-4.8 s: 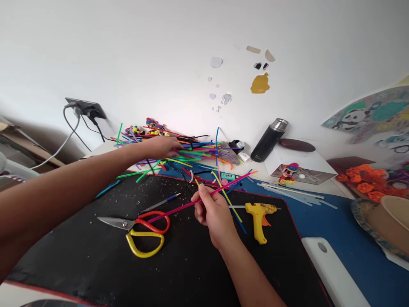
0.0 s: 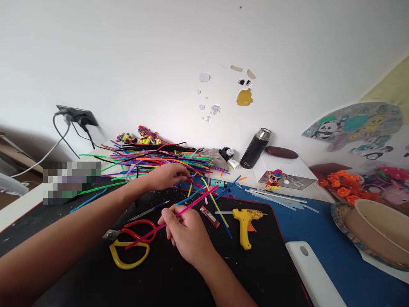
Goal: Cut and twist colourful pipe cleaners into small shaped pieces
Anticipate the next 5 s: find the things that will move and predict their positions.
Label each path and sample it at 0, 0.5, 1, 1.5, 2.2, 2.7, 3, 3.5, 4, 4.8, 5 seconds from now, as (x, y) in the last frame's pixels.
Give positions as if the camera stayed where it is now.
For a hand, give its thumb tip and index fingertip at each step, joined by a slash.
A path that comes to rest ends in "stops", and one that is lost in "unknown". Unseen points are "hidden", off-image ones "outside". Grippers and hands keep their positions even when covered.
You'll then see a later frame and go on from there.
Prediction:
pink pipe cleaner: (174, 217) (174, 218) (176, 216) (205, 197) (194, 200) (187, 194) (185, 195) (177, 207) (173, 202) (166, 187) (169, 189)
pile of colourful pipe cleaners: (161, 161) (161, 161) (157, 160) (152, 162) stops
short blue pipe cleaner: (191, 197) (188, 175) hidden hidden hidden hidden hidden hidden hidden hidden hidden
left hand: (187, 179)/(191, 179) (199, 189)/(199, 193) (187, 161)/(186, 155) (202, 266)/(193, 272) (173, 188)/(183, 196) (163, 180)/(173, 186) (167, 182)/(175, 190) (172, 184)/(178, 194) (175, 202)/(180, 211) (166, 180)/(167, 184) (167, 183)/(168, 187)
right hand: (162, 208)/(158, 226) (160, 210)/(157, 228) (161, 209)/(157, 227) (195, 185)/(188, 199) (192, 186)/(187, 199) (185, 189)/(186, 191) (192, 185)/(187, 192) (180, 194)/(177, 208) (165, 209)/(171, 229) (174, 197)/(171, 208) (181, 192)/(176, 203)

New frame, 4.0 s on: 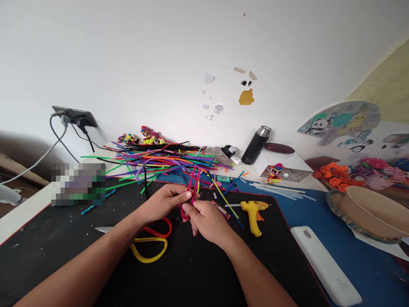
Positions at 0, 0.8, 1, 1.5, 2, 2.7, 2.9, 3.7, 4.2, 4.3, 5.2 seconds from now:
pink pipe cleaner: (189, 196) (182, 182) (185, 184) (182, 185) (180, 185) (182, 184) (183, 185) (183, 185) (180, 184) stops
left hand: (194, 195)/(196, 204) (183, 175)/(182, 180) (185, 178)/(184, 182) (181, 174)/(183, 180) (174, 169)/(176, 174) (178, 173)/(177, 180) (178, 174)/(177, 179) (174, 173)/(177, 174) (173, 168)/(172, 176) (174, 169)/(172, 177) (173, 168)/(172, 173)
right hand: (182, 204)/(188, 222) (191, 191)/(186, 202) (197, 186)/(191, 198) (195, 189)/(193, 204) (189, 196)/(186, 207) (203, 182)/(189, 195) (201, 182)/(186, 199) (199, 184)/(189, 201) (192, 190)/(185, 199) (190, 193)/(186, 195) (183, 201)/(185, 197)

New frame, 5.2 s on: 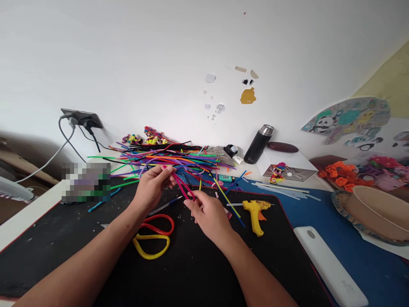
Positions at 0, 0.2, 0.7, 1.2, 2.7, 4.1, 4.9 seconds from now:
left hand: (175, 167)/(174, 173) (175, 168)/(174, 173) (175, 168)/(174, 173) (172, 166)/(171, 173) (172, 166)/(171, 174) (170, 171)/(179, 169) (177, 175)/(175, 176)
right hand: (185, 200)/(187, 196) (185, 200)/(186, 198) (188, 198)/(185, 202) (189, 195)/(188, 202) (192, 194)/(191, 207) (192, 192)/(194, 210) (198, 186)/(196, 202)

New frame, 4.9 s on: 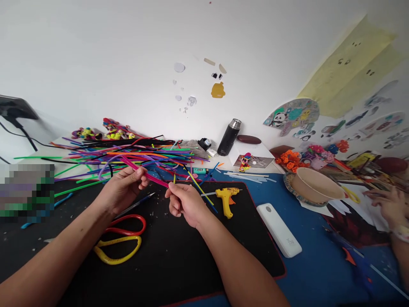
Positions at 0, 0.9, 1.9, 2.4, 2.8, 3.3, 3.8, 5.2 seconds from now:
pink pipe cleaner: (148, 176) (160, 180) (164, 182) (166, 181) (167, 183) (161, 187) stops
left hand: (145, 171)/(143, 172) (157, 179)/(158, 179) (163, 183)/(163, 184) (157, 177)/(158, 178) (162, 181)/(161, 183) (164, 188)/(162, 191) (163, 187)/(161, 191) (164, 180)/(156, 188)
right hand: (169, 180)/(169, 196) (168, 183)/(168, 183) (169, 180)/(168, 183) (172, 178)/(170, 183) (173, 177)/(173, 186) (162, 188)/(164, 198) (161, 190)/(165, 199) (157, 195)/(162, 195)

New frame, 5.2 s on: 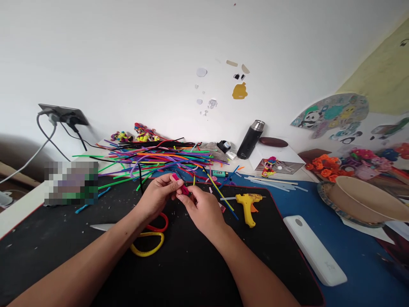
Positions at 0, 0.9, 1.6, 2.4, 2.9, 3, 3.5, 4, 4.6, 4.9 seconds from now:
right hand: (179, 195)/(183, 195) (182, 194)/(185, 199) (185, 192)/(185, 200) (182, 195)/(184, 195) (184, 193)/(185, 197) (185, 192)/(186, 195) (184, 190)/(185, 197) (187, 187)/(188, 195) stops

